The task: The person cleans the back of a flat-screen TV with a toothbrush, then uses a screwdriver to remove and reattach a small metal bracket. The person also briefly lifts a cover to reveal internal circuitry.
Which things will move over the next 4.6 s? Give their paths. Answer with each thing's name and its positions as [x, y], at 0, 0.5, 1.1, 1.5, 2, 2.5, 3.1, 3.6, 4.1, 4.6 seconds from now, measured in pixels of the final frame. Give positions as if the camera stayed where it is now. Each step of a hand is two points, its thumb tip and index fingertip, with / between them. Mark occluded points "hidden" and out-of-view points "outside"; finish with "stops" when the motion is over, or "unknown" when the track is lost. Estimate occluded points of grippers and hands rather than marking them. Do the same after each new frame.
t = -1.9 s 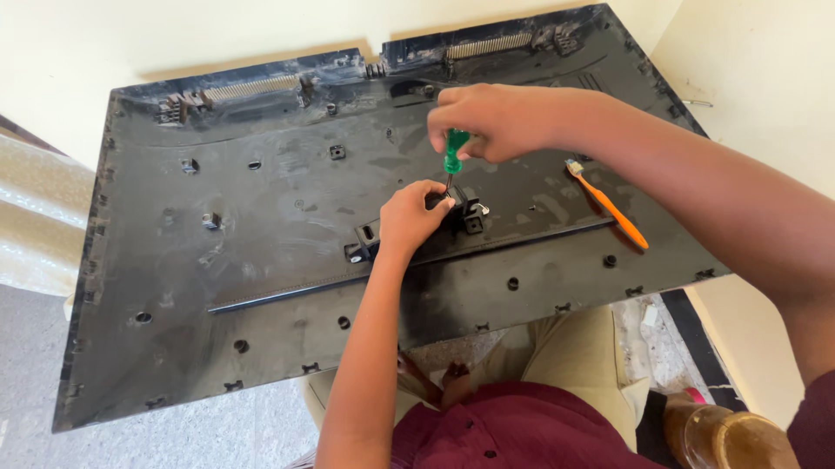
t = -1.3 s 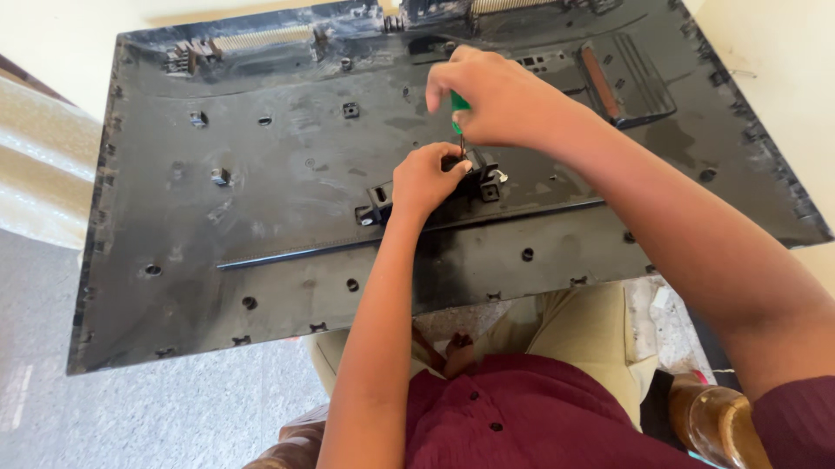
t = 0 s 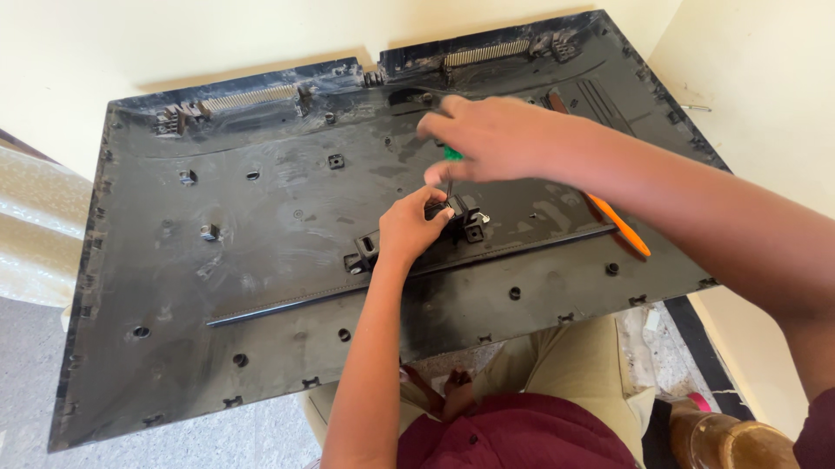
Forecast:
green-handled screwdriver: [451, 156] [480, 163] [672, 184] [501, 169] [477, 178] [472, 184] [450, 186] [455, 192] [483, 186] [462, 198]
small black speaker module with metal frame: [447, 225] [447, 225] [447, 225] [424, 228] [425, 226] [427, 228] [424, 227] [422, 227] [429, 222] [431, 230]
left hand: [450, 212]/[440, 197] [449, 199]/[444, 196] [450, 184]/[434, 163] [431, 243]/[422, 207] [433, 241]/[423, 207] [435, 242]/[425, 209] [439, 240]/[439, 202] [439, 238]/[440, 202] [437, 243]/[416, 223] [440, 250]/[422, 230]
right hand: [444, 173]/[433, 143] [519, 166]/[491, 151] [686, 171]/[717, 149] [512, 151]/[531, 134] [483, 161]/[501, 144] [474, 176]/[490, 153] [437, 170]/[462, 151] [450, 185]/[463, 166] [490, 182]/[495, 166] [481, 205]/[489, 177]

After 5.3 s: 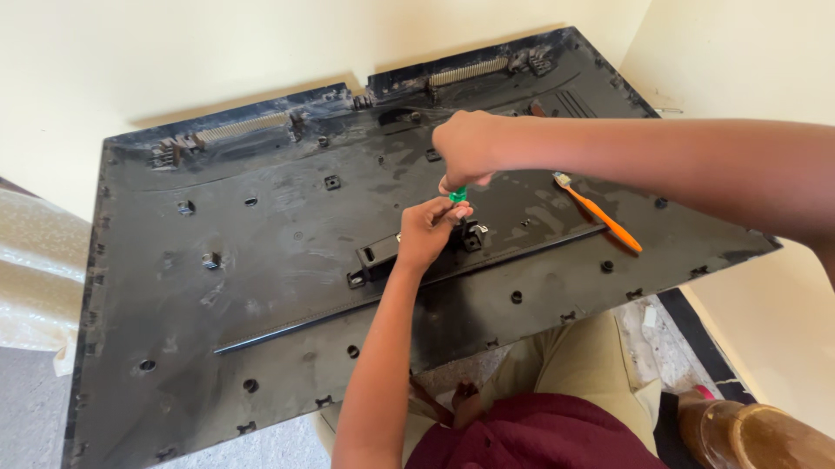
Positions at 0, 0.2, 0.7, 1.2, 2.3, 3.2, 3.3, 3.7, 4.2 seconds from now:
left hand: [466, 209]/[466, 206] [467, 212]/[465, 209] [470, 213]/[459, 213] [462, 210]/[467, 200] [456, 205]/[466, 200] [464, 205]/[449, 205] [463, 205]/[455, 204] [466, 203]/[464, 202] [470, 204]/[451, 206]
right hand: [446, 187]/[477, 175] [459, 197]/[477, 171] [461, 203]/[468, 189] [457, 182]/[475, 169] [474, 178]/[474, 161] [479, 185]/[462, 171] [494, 181]/[467, 175] [457, 188]/[443, 167] [475, 192]/[454, 182]

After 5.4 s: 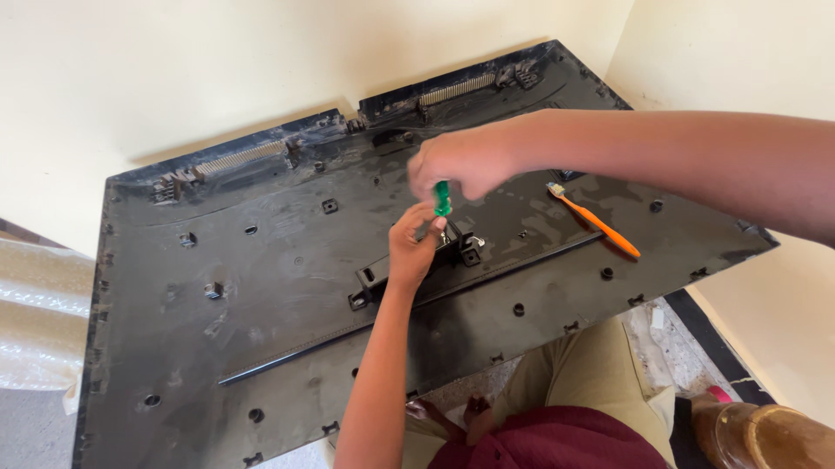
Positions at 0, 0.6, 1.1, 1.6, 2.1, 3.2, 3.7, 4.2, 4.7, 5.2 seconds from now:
green-handled screwdriver: [442, 203] [445, 202] [446, 208] [443, 210] [442, 206] [439, 204] [463, 219] [679, 208] [689, 249] [533, 313]
small black speaker module with metal frame: [384, 272] [384, 272] [384, 272] [384, 272] [384, 272] [384, 272] [384, 272] [384, 272] [431, 274] [445, 279]
left hand: [445, 217]/[444, 211] [447, 217]/[449, 211] [450, 219]/[449, 212] [451, 219]/[451, 214] [451, 219]/[450, 216] [455, 219]/[444, 222] [448, 248]/[441, 243] [522, 225]/[512, 212] [415, 302]/[400, 278] [421, 312]/[411, 278]
right hand: [460, 201]/[434, 199] [468, 186]/[451, 192] [442, 202]/[458, 189] [432, 202]/[466, 183] [433, 193]/[452, 176] [435, 200]/[431, 179] [480, 210]/[458, 212] [733, 232]/[744, 219] [741, 266]/[731, 271] [563, 320]/[542, 308]

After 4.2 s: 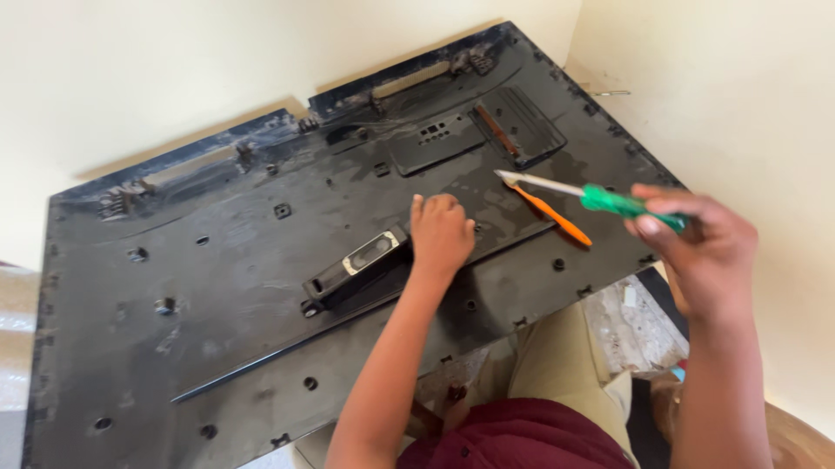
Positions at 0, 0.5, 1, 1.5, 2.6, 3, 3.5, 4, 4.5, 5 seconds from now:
green-handled screwdriver: [600, 199] [625, 238] [471, 308] [438, 319] [427, 316] [430, 254] [467, 269] [476, 280] stops
small black speaker module with metal frame: [363, 264] [382, 272] [394, 277] [394, 275] [394, 272] [387, 265] [373, 245] [389, 238] [377, 258] [373, 261]
left hand: [467, 220]/[457, 207] [365, 300]/[349, 276] [372, 309]/[361, 276] [372, 313]/[360, 274] [368, 310]/[360, 268] [367, 301]/[358, 268] [374, 265]/[352, 253] [399, 244]/[397, 227] [402, 228]/[407, 217] [396, 234]/[403, 223]
right hand: [654, 220]/[662, 208] [674, 252]/[666, 258] [503, 312]/[486, 301] [466, 327]/[452, 313] [427, 321]/[439, 331] [429, 265]/[426, 255] [468, 273]/[475, 261] [413, 240]/[408, 203] [416, 238]/[410, 208] [418, 232]/[419, 220]

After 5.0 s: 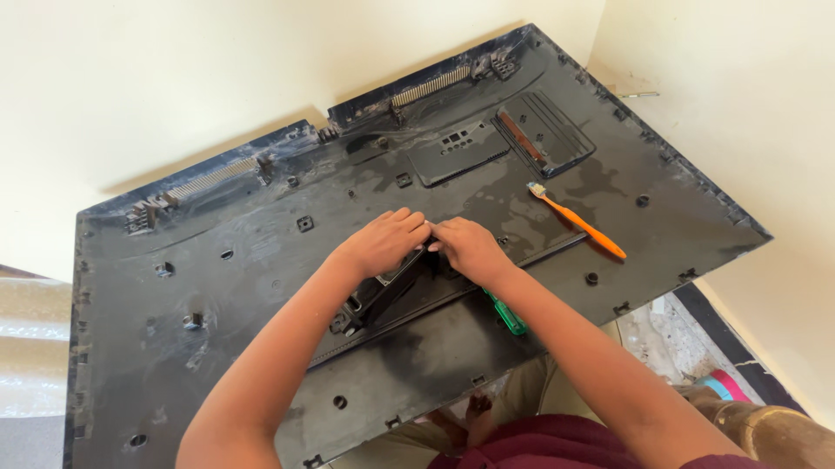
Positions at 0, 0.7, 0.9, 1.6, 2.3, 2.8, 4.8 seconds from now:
small black speaker module with metal frame: [390, 276] [390, 269] [389, 272] [402, 259] [397, 278] [397, 278] [379, 269]
left hand: [412, 246]/[419, 235] [379, 263]/[371, 270] [376, 264]/[366, 272] [417, 265]/[398, 240] [467, 385]/[431, 319] [522, 342]/[523, 312] [387, 290]/[356, 263]
right hand: [434, 244]/[435, 231] [425, 235]/[439, 232] [422, 237]/[436, 229] [416, 239]/[429, 236] [710, 161]/[723, 168] outside/[737, 177] unknown

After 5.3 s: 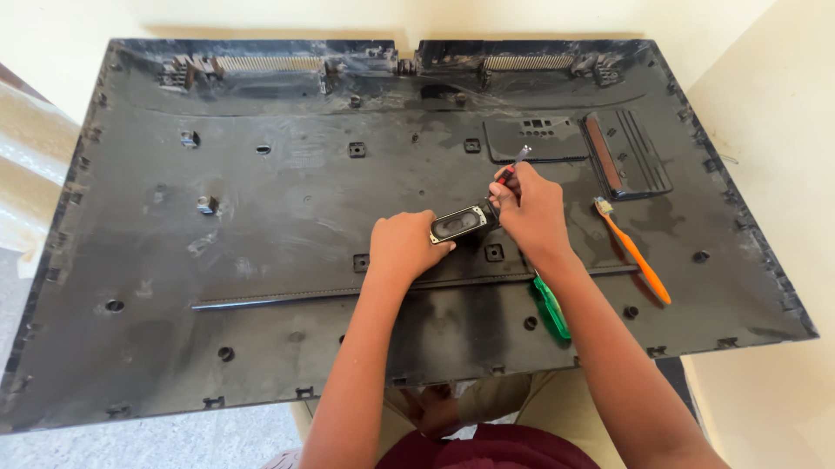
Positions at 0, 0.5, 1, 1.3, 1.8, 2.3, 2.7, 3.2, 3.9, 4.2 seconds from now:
thin metal pry tool with red and black grip: [509, 172] [492, 161] [504, 165] [502, 174] [512, 164] [520, 164] [531, 179] [533, 178] [495, 228] [495, 220]
left hand: [452, 248]/[428, 232] [427, 258]/[401, 238] [427, 260]/[403, 242] [427, 257]/[405, 240] stops
right hand: [496, 186]/[500, 181] [485, 178]/[490, 173] [487, 176]/[495, 179] [488, 183]/[501, 186] [498, 174]/[498, 177] [505, 171]/[502, 177] [546, 160]/[533, 170] [519, 182]/[526, 171] [482, 231]/[488, 223] [478, 227]/[486, 215]

